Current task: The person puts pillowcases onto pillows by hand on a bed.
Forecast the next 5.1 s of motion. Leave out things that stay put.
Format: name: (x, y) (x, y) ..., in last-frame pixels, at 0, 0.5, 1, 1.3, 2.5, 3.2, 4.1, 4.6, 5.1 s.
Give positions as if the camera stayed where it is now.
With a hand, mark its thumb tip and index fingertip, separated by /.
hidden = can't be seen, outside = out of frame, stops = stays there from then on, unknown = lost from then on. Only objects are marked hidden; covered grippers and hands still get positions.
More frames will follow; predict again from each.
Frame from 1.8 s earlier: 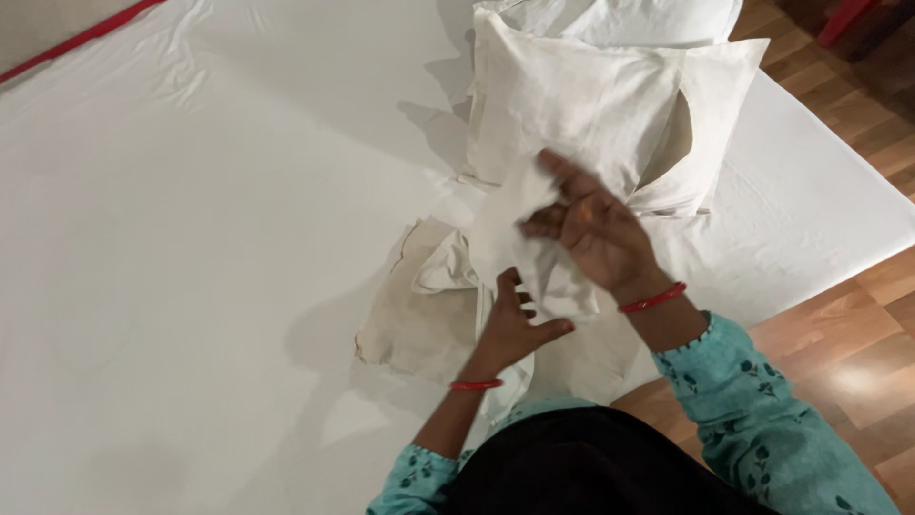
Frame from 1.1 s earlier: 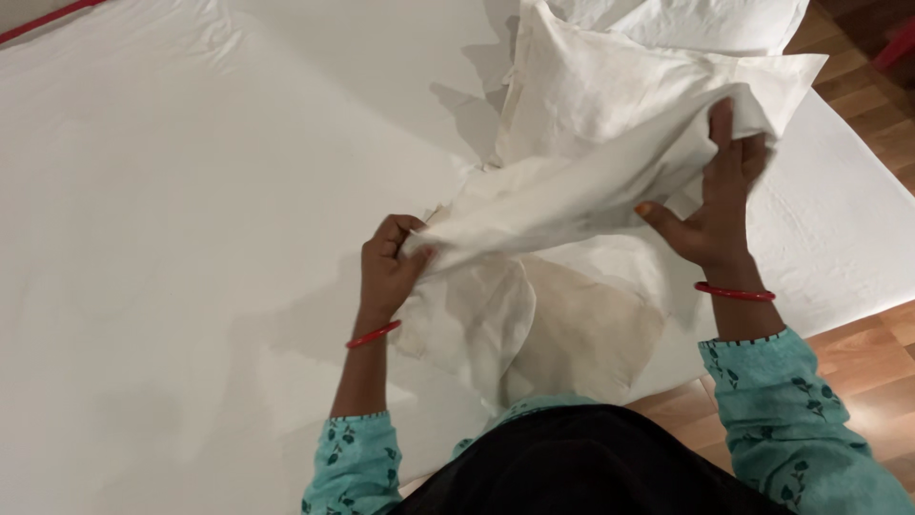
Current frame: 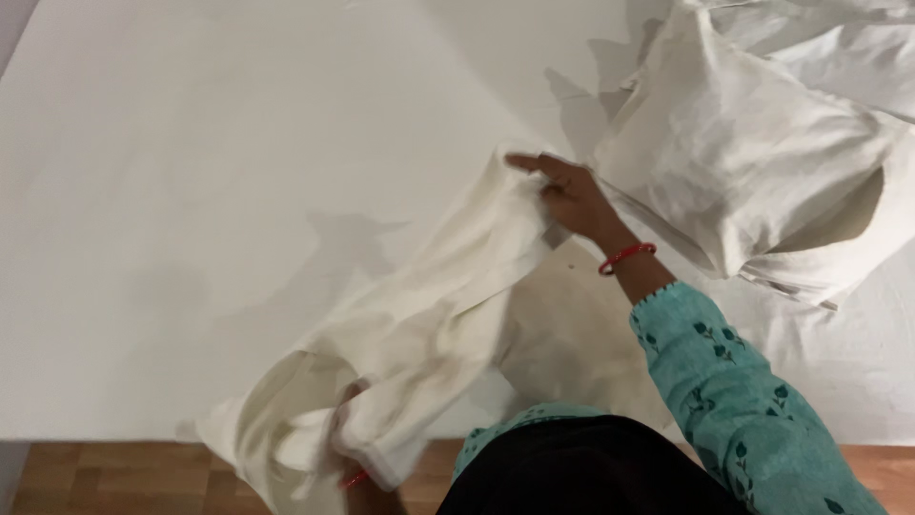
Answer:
white pillowcase: (415, 329) (484, 283) (512, 272) (515, 272) (513, 279) (477, 318) (240, 353) (328, 304) (379, 266)
beige pillow: (558, 329) (558, 329) (558, 329) (558, 329) (558, 329) (558, 329) (559, 321) (555, 282) (601, 285)
left hand: (432, 340)/(420, 297) (564, 302)/(569, 293) (541, 325)/(525, 302) (527, 313)/(521, 292) (501, 338)/(502, 323) (412, 388)/(435, 362) (281, 359)/(304, 330) (250, 282)/(277, 262) (336, 192)/(345, 192)
right hand: (549, 197)/(521, 155) (569, 313)/(572, 296) (596, 312)/(577, 307) (602, 307)/(581, 306) (581, 314)/(573, 300) (471, 326)/(468, 289) (544, 329)/(548, 319) (620, 318)/(633, 292) (695, 258)/(688, 236)

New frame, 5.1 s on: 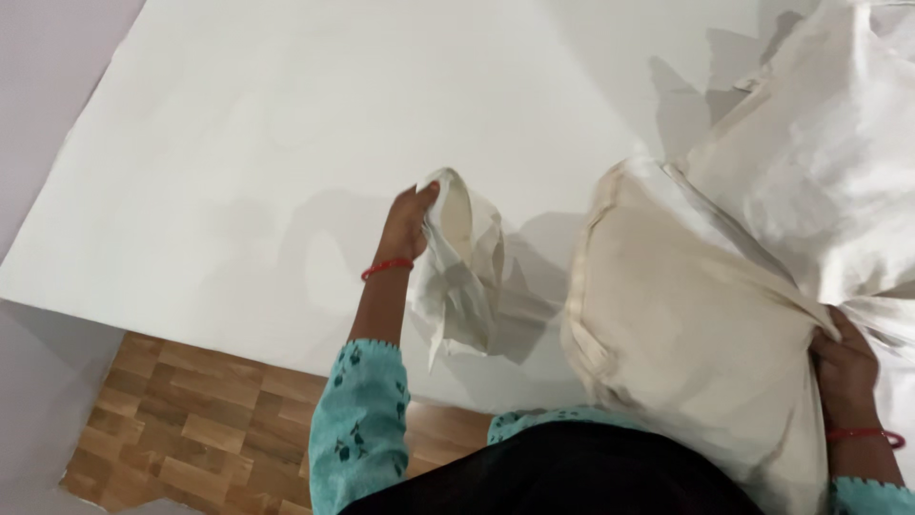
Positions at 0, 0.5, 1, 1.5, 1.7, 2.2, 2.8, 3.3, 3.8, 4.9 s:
white pillowcase: (460, 265) (460, 246) (460, 251) (448, 257) (465, 267) (468, 282) (467, 267) (475, 256) (488, 259) (488, 299)
beige pillow: (693, 336) (608, 371) (596, 355) (605, 330) (604, 326) (590, 320) (541, 316) (550, 316) (562, 315) (590, 326)
left hand: (435, 184)/(441, 183) (463, 189)/(457, 179) (442, 225)/(463, 203) (538, 259)/(520, 261) (536, 267)/(524, 276) (544, 295)/(548, 280) (488, 310)/(480, 301) (487, 290)/(480, 278) (467, 298)/(465, 298) (554, 322)/(553, 292)
right hand: (814, 332)/(810, 304) (680, 331)/(657, 306) (673, 319)/(656, 291) (662, 290)/(663, 284) (649, 291)/(656, 279) (546, 311)/(541, 258) (551, 273)/(553, 250) (564, 273)/(566, 249) (584, 261)/(589, 240) (532, 339)/(525, 319)

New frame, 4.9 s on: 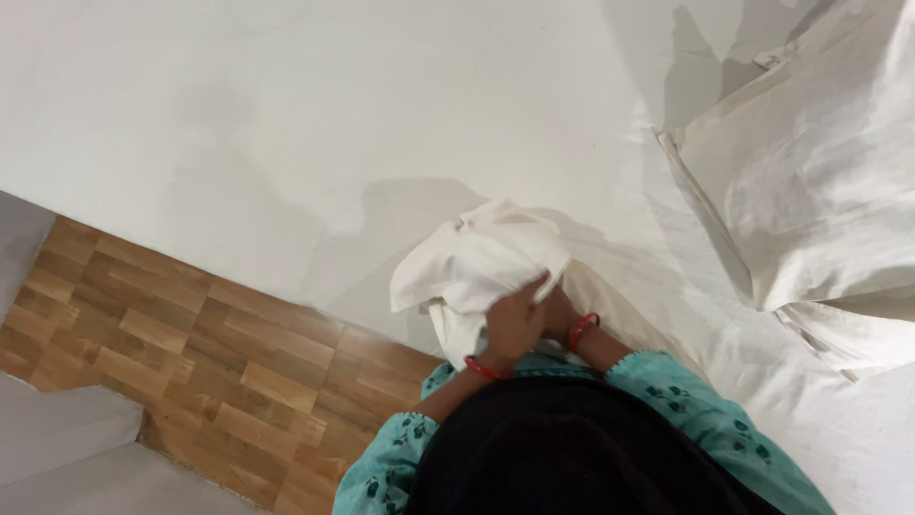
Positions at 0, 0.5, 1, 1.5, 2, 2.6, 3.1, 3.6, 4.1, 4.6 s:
white pillowcase: (476, 265) (476, 274) (456, 267) (476, 268) (457, 254) (452, 277) (448, 279) (440, 288) (454, 259) (478, 244)
beige pillow: (586, 308) (570, 329) (568, 334) (625, 325) (641, 313) (653, 315) (637, 328) (653, 315) (663, 303) (662, 316)
left hand: (543, 297)/(547, 267) (523, 313)/(528, 300) (527, 284)/(508, 259) (580, 309)/(583, 303) (558, 236)/(553, 218) (567, 271)/(564, 272) (555, 272)/(554, 266) (514, 249)/(495, 232) (591, 233)/(581, 224) (555, 265)/(552, 243)
right hand: (513, 309)/(509, 289) (553, 297)/(553, 290) (540, 296)/(559, 278) (544, 298)/(560, 279) (542, 330)/(544, 300) (554, 381)/(543, 350) (559, 277)/(565, 252) (532, 304)/(557, 246) (545, 290)/(565, 281) (570, 263)/(596, 249)

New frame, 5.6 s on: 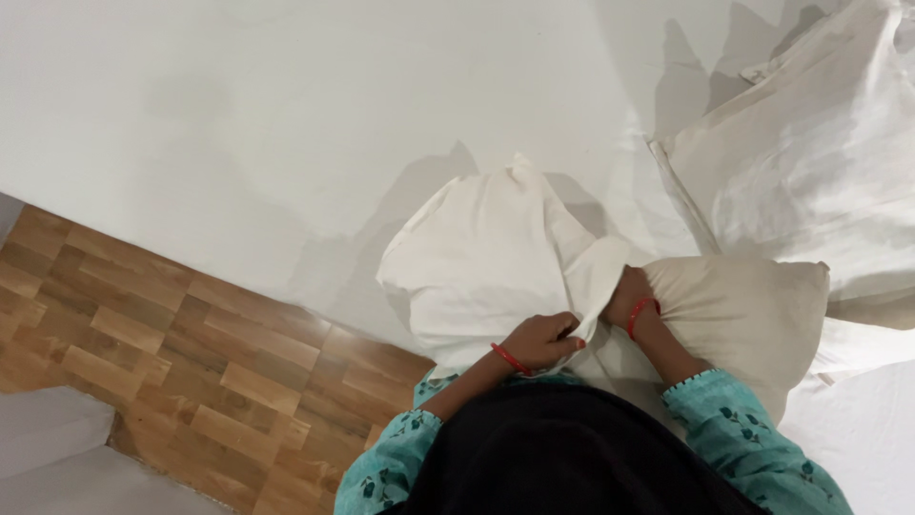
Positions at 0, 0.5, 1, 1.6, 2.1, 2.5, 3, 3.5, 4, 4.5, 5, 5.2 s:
white pillowcase: (493, 265) (560, 208) (573, 168) (554, 218) (520, 220) (512, 223) (497, 229) (510, 245) (513, 239) (509, 245) (520, 251) (510, 249)
beige pillow: (665, 329) (639, 320) (623, 300) (620, 319) (607, 294) (599, 292) (587, 280) (608, 324) (609, 312) (590, 348) (583, 373) (591, 366)
left hand: (581, 342)/(571, 338) (516, 326)/(491, 286) (477, 264)/(469, 237) (534, 293)/(519, 266) (540, 294)/(523, 260) (536, 297)/(538, 295) (531, 318)/(534, 319) (533, 342)/(525, 329) (517, 352)/(516, 327) (561, 293)/(558, 294) (576, 383)/(573, 366) (542, 394)/(530, 376)
right hand: (593, 300)/(601, 287) (689, 232)/(679, 229) (715, 216)/(705, 206) (643, 264)/(646, 257) (545, 291)/(542, 281) (518, 283)/(518, 275) (503, 268)/(507, 257) (570, 327)/(568, 315) (552, 352)/(556, 324) (583, 326)/(591, 309) (576, 331)/(580, 313) (542, 341)/(544, 321)

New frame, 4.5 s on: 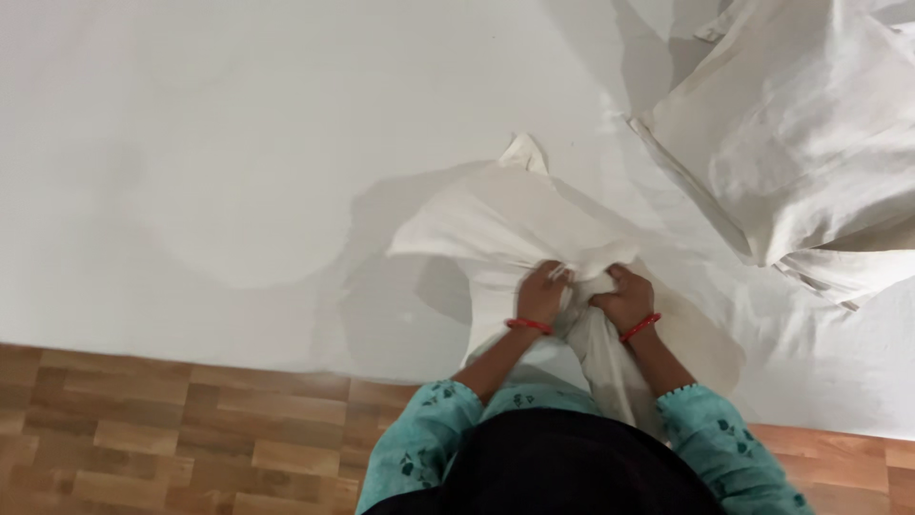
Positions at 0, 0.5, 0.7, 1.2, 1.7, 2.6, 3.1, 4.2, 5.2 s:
white pillowcase: (508, 229) (520, 233) (510, 233) (508, 247) (506, 241) (460, 219) (448, 229) (455, 213) (484, 210)
beige pillow: (608, 315) (606, 342) (612, 334) (611, 334) (578, 344) (572, 264) (576, 265) (564, 281) (576, 289)
left hand: (569, 268)/(566, 268) (601, 354)/(594, 337) (569, 370)/(554, 355) (567, 323)/(567, 311) (556, 348)/(549, 323) (508, 278)/(493, 257) (501, 216)/(507, 193) (523, 168)/(523, 167) (615, 222)/(617, 200)
right hand: (597, 295)/(601, 277) (591, 302)/(592, 283) (559, 319)/(557, 298) (555, 362)/(546, 350) (646, 354)/(686, 370) (637, 275)/(651, 238) (632, 282)/(640, 238) (614, 335)/(640, 286) (625, 311)/(640, 286)

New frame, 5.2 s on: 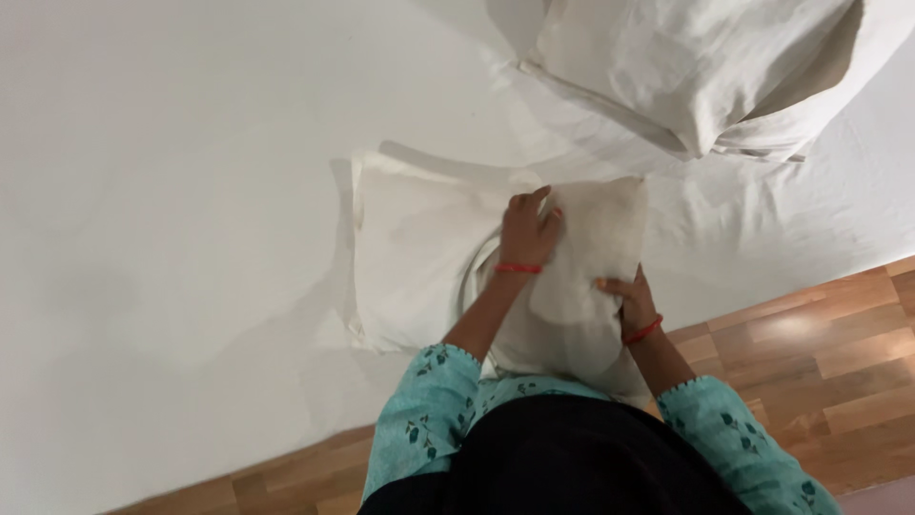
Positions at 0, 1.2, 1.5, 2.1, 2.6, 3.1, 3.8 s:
white pillowcase: (426, 250) (404, 247) (415, 249) (429, 243) (425, 243) (434, 244) (420, 252)
beige pillow: (550, 279) (530, 267) (549, 258) (550, 260) (540, 278) (546, 285) (528, 297)
left hand: (555, 210)/(548, 186) (476, 282)/(467, 287) (522, 304)/(517, 289) (508, 347)/(499, 339) (477, 350)/(463, 346) (514, 370)/(506, 366) (491, 355)/(484, 352)
right hand: (603, 285)/(609, 252) (576, 275)/(580, 252) (575, 261)/(568, 256) (585, 255)/(573, 256) (590, 260)/(571, 263) (595, 270)/(570, 273) (563, 295)/(546, 300)

